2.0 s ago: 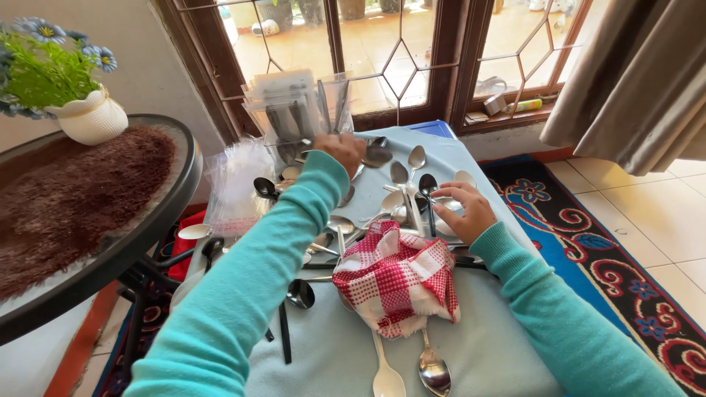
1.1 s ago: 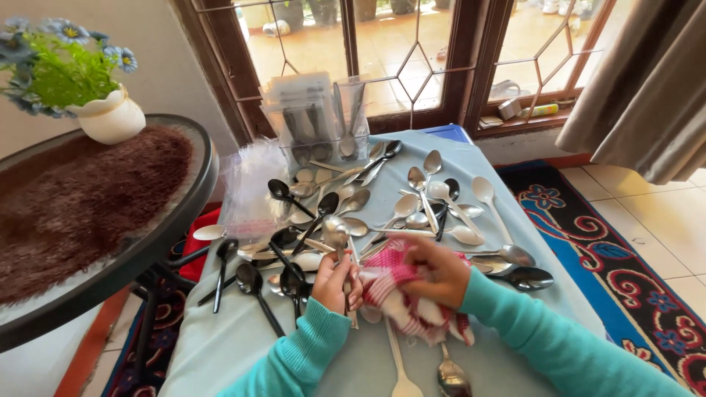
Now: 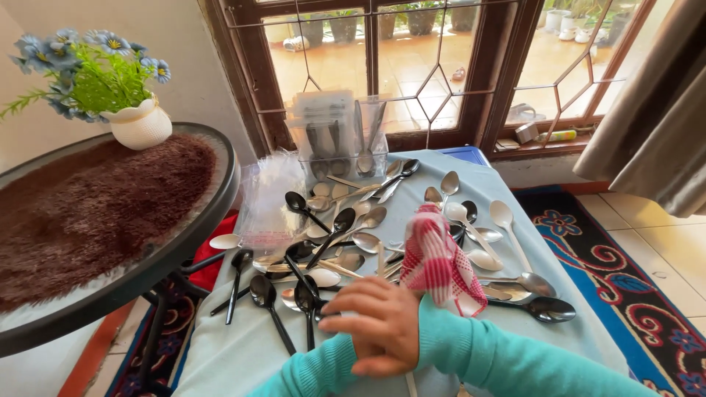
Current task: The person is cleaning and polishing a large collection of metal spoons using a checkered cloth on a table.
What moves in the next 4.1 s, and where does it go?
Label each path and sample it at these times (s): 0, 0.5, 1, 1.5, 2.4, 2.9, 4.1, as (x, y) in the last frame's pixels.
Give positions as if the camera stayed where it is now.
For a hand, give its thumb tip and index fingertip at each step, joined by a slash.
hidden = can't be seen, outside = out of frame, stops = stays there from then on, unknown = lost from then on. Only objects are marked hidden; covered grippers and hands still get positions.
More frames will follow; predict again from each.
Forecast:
left hand: (508, 283)/(502, 262) (394, 309)/(395, 307) (400, 320)/(402, 332) (394, 344)/(381, 330) (411, 373)/(418, 329) (416, 375)/(410, 346) (415, 359)/(408, 333)
right hand: (362, 365)/(330, 318) (373, 295)/(354, 274) (381, 294)/(343, 270) (357, 336)/(317, 291) (372, 336)/(322, 298) (380, 298)/(343, 265) (388, 274)/(362, 276)

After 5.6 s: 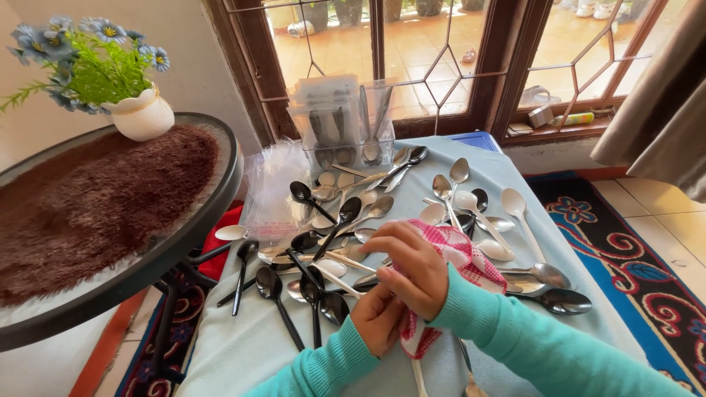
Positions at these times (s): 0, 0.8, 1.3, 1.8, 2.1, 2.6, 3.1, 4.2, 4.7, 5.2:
red and white checkered cloth: (452, 267) (444, 260) (458, 256) (442, 255) (441, 254) (446, 254) (446, 255) (446, 252) (456, 260) (444, 263)
pair of metal spoons: hidden hidden (410, 297) hidden hidden hidden hidden hidden (390, 306) (394, 296)
left hand: (404, 293)/(411, 290) (407, 299)/(415, 313) (412, 307)/(406, 321) (397, 293)/(405, 303) (399, 294)/(406, 308) (402, 287)/(406, 306) (402, 287)/(405, 311) (400, 284)/(398, 318) (403, 292)/(411, 293) (400, 289)/(410, 273)
right hand: (383, 269)/(361, 253) (366, 330)/(327, 281) (402, 240)/(369, 231) (375, 323)/(337, 293) (384, 316)/(349, 289) (373, 296)/(355, 276) (374, 289)/(361, 284) (370, 286)/(364, 283) (413, 215)/(385, 221) (440, 196)/(412, 197)

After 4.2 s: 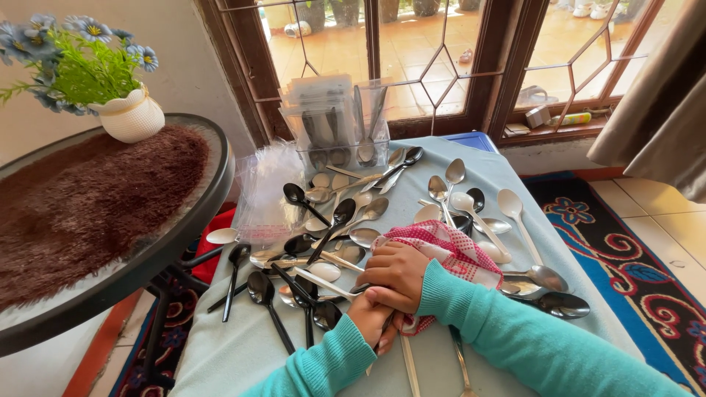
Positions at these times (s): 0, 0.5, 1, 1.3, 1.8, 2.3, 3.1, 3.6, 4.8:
red and white checkered cloth: (441, 256) (452, 264) (440, 267) (437, 267) (437, 264) (440, 274) (458, 268) (455, 261) (460, 260)
pair of metal spoons: hidden (385, 310) (390, 300) (389, 296) (387, 262) (372, 274) (392, 328) (408, 372) (386, 272)
left hand: (395, 288)/(394, 323) (399, 296)/(407, 297) (396, 293)/(406, 277) (389, 293)/(402, 275) (380, 282)/(384, 259) (379, 280)/(369, 262) (416, 328)/(415, 309) (419, 345)/(422, 363) (391, 286)/(387, 269)
right hand: (364, 291)/(358, 287) (408, 218)/(380, 225) (436, 198)/(407, 200) (445, 197)/(419, 198) (455, 191)/(429, 192) (431, 217)/(415, 205) (377, 287)/(368, 256) (367, 326)/(340, 294) (424, 220)/(394, 216)

